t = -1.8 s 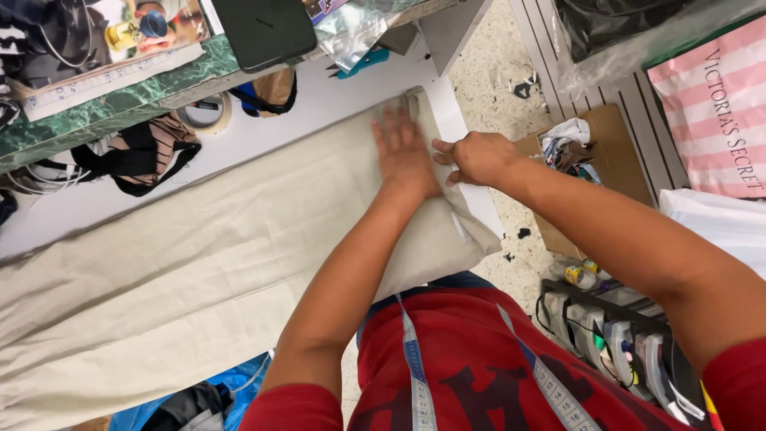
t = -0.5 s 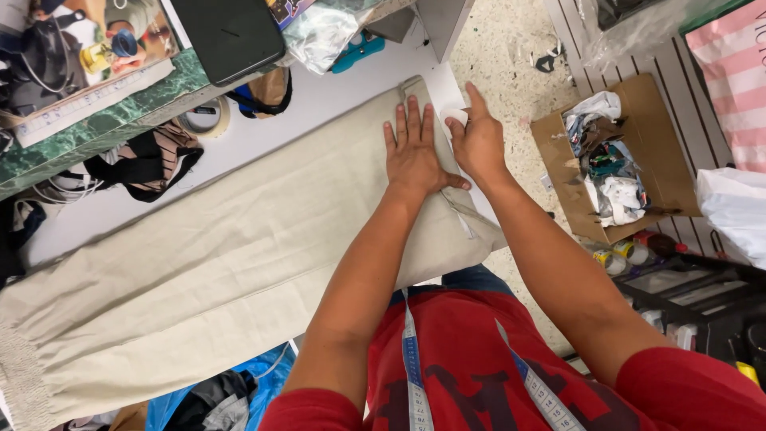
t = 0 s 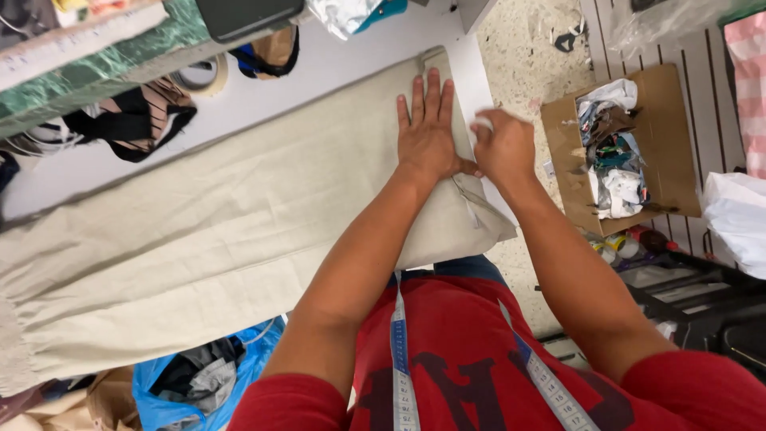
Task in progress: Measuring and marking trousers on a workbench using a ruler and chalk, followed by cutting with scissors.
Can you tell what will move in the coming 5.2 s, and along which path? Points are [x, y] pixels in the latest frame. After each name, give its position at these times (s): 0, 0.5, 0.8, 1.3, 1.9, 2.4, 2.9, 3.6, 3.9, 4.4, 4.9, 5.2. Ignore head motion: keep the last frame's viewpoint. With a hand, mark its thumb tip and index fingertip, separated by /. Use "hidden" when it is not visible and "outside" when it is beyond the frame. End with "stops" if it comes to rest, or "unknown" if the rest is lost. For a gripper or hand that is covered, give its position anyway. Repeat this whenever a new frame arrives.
beige trousers: [245, 227] [245, 227] [245, 227] [244, 266] [264, 260] [231, 268] [231, 268] [203, 256] [211, 247] [252, 240] stops
metal ruler: [470, 213] [470, 213] [470, 213] [470, 213] [457, 146] [412, 110] [321, 46] [339, 46] stops
white tailor's chalk: [481, 125] [488, 143] [492, 153] [551, 212] hidden hidden [516, 245] [471, 197] [451, 175] [512, 202] [528, 204] [540, 205]
blue and white measuring tape: [400, 347] [400, 347] [400, 347] [400, 347] [400, 347] [400, 347] [400, 347] [400, 347] [400, 347] [434, 358] [547, 220] [567, 203]
left hand: [481, 176]/[446, 80] [478, 178]/[447, 84] [481, 176]/[446, 82] [476, 139]/[414, 87] [460, 128]/[439, 93] [412, 75]/[403, 60] [288, 100]/[231, 81] [113, 239]/[82, 225] [120, 242]/[56, 250] [438, 339]/[433, 327] [418, 266]/[417, 256] [464, 203]/[471, 188]
right hand: [480, 124]/[477, 114] [462, 47]/[462, 55] [484, 152]/[482, 149] [547, 191]/[547, 193] [538, 223]/[536, 191] [515, 239]/[510, 218] [504, 244]/[499, 223] [399, 178]/[399, 147] [432, 134]/[428, 124] [489, 190]/[485, 184] [598, 228]/[573, 222] [487, 212]/[496, 217]

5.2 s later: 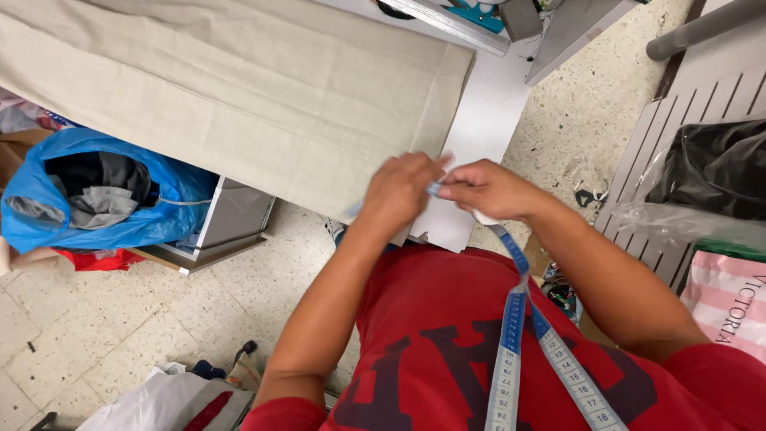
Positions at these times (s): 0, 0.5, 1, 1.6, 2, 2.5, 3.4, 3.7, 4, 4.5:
white tailor's chalk: [483, 217] [514, 190] [512, 133] [509, 121] [492, 98] [471, 68] [474, 47] [495, 91] hidden hidden
blue and white measuring tape: [503, 237] [504, 233] [501, 208] [490, 187] [491, 179] [490, 188] [485, 196] [490, 192] [493, 201] [446, 257]
left hand: [430, 180]/[444, 172] [456, 150]/[436, 108] [485, 131]/[463, 89] [485, 123]/[469, 87] [487, 122]/[469, 86] [482, 122]/[469, 87] [485, 129]/[470, 87] [486, 129]/[471, 89] [481, 129]/[469, 87] [440, 221]/[432, 187]
right hand: [442, 192]/[445, 205] [487, 162]/[485, 173] [497, 86]/[492, 113] [491, 88]/[491, 97] [499, 86]/[501, 86] [473, 56]/[478, 59] [477, 47]/[481, 37] [496, 65]/[488, 68] [487, 103]/[489, 89] [451, 181]/[454, 181]

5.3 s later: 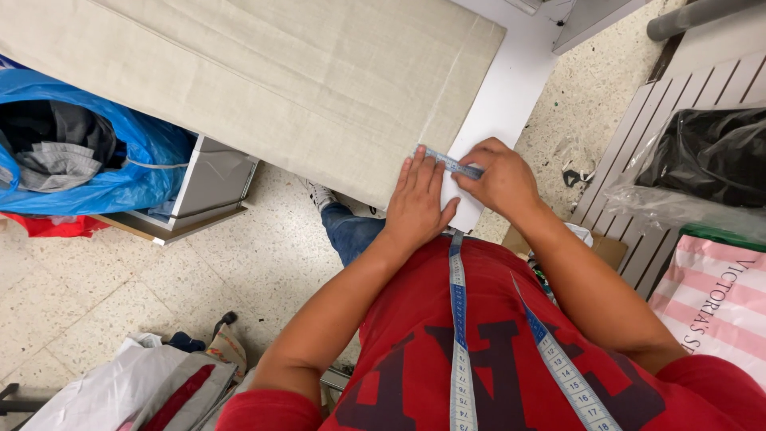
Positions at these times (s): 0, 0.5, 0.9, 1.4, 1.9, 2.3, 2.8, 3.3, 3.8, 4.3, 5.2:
beige trousers: [257, 72] [257, 72] [257, 72] [257, 72] [257, 72] [257, 72] [257, 72] [242, 23] [234, 38] stops
white tailor's chalk: hidden [469, 148] [447, 142] [446, 143] [456, 112] hidden hidden hidden hidden hidden [439, 192]
blue and white measuring tape: [457, 239] [456, 233] [395, 241] [362, 231] [353, 238] [372, 260] [342, 262] [421, 248] [431, 211] [416, 223] [315, 264]
left hand: [459, 197]/[442, 162] [448, 204]/[441, 165] [439, 204]/[440, 165] [441, 213]/[438, 170] [440, 214]/[440, 164] [440, 213]/[438, 165] [390, 178]/[398, 154] [465, 99]/[465, 46] [412, 242]/[425, 214] [419, 243]/[431, 208] [409, 238]/[432, 215]
right hand: [457, 175]/[463, 165] [461, 145]/[461, 135] [450, 143]/[458, 134] [447, 143]/[456, 136] [456, 111]/[458, 101] [446, 166]/[462, 152] [445, 197]/[440, 188] [450, 186]/[448, 172] [442, 200]/[441, 194] [437, 201]/[442, 195] [438, 189]/[450, 187]

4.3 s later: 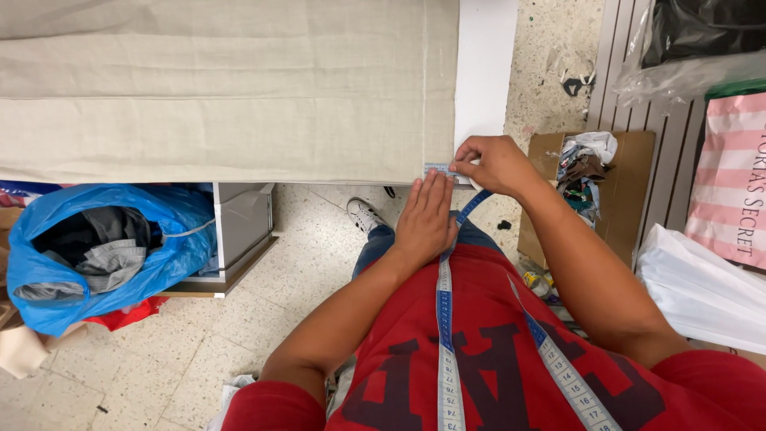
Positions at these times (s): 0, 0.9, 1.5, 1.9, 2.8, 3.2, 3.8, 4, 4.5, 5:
metal ruler: hidden hidden hidden hidden outside outside [452, 88] [432, 95] [436, 98] [444, 101]
white tailor's chalk: hidden [452, 160] [452, 146] [508, 156] outside outside hidden hidden hidden hidden
blue and white measuring tape: [462, 215] [396, 270] [387, 267] [405, 253] [342, 348] [374, 338] stops
left hand: [451, 215]/[451, 178] [440, 213]/[454, 184] [439, 213]/[455, 184] [437, 220]/[452, 187] [346, 276]/[343, 280] [358, 308]/[368, 307] [318, 186]/[317, 179] [408, 120]/[412, 74] [442, 125]/[434, 77] [449, 130]/[445, 77]
right hand: [454, 170]/[457, 162] [450, 158]/[461, 152] [450, 143]/[460, 138] [513, 142]/[512, 140] outside outside [454, 92]/[452, 77] [434, 90]/[459, 57] [435, 186]/[446, 166] [481, 178]/[472, 185]

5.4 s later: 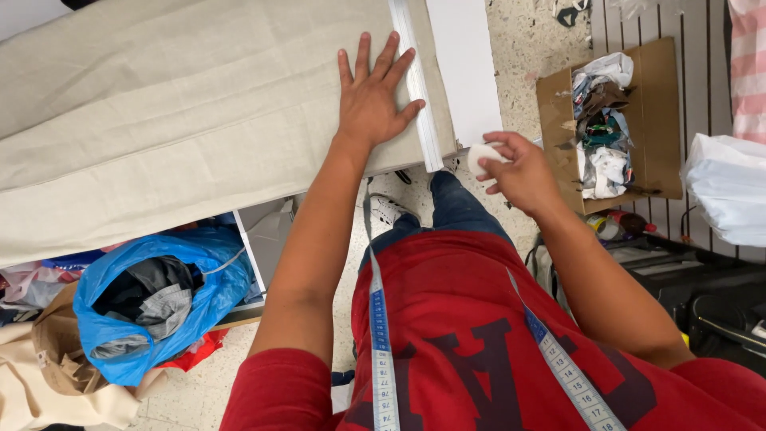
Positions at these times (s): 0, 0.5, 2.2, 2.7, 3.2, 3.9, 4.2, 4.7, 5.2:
beige trousers: [221, 108] [221, 108] [221, 108] [221, 108] [221, 108] [221, 108] [221, 108] [187, 93] [162, 122]
metal ruler: [418, 81] [411, 84] [420, 103] [418, 84] [419, 99] [429, 124] [436, 135] [440, 134] [415, 49]
white tailor's chalk: [483, 159] [457, 131] hidden [458, 112] [475, 130] [497, 153] [490, 130] [482, 217] hidden
left hand: [423, 102]/[410, 50] [415, 109]/[407, 53] [430, 122]/[410, 53] [428, 122]/[408, 51] [429, 121]/[408, 52] [445, 162]/[424, 101] [448, 174]/[433, 124] [411, 90]/[395, 53] [411, 90]/[401, 45]
right hand: [481, 161]/[482, 141] [455, 134]/[456, 116] [434, 56]/[435, 43] [457, 119]/[460, 93] unknown

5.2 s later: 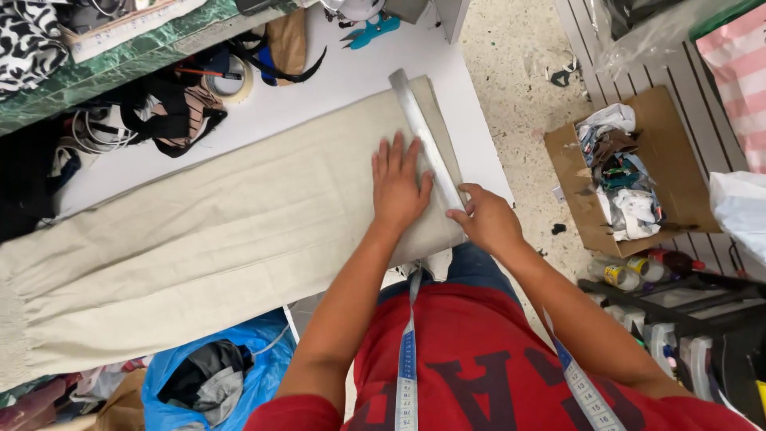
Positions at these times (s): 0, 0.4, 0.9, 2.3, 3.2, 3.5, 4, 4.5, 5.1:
metal ruler: [429, 144] [429, 146] [429, 144] [427, 144] [422, 145] [424, 147] [376, 71] [374, 71] [271, 144]
white tailor's chalk: hidden hidden hidden [450, 161] [448, 141] [501, 156] [439, 68] [415, 42] [415, 42]
left hand: [430, 175]/[417, 142] [435, 165]/[424, 129] [438, 165]/[426, 129] [438, 177]/[422, 128] [434, 177]/[419, 128] [434, 159]/[410, 121] [387, 107]/[364, 75] [382, 104]/[359, 71] [271, 122]/[263, 104]
right hand: [453, 213]/[462, 191] [447, 226]/[448, 203] [451, 226]/[449, 206] [448, 162]/[451, 148] [443, 142]/[445, 129] [497, 154]/[504, 142] [441, 69]/[435, 52] [433, 99]/[418, 89] [432, 133]/[435, 93]

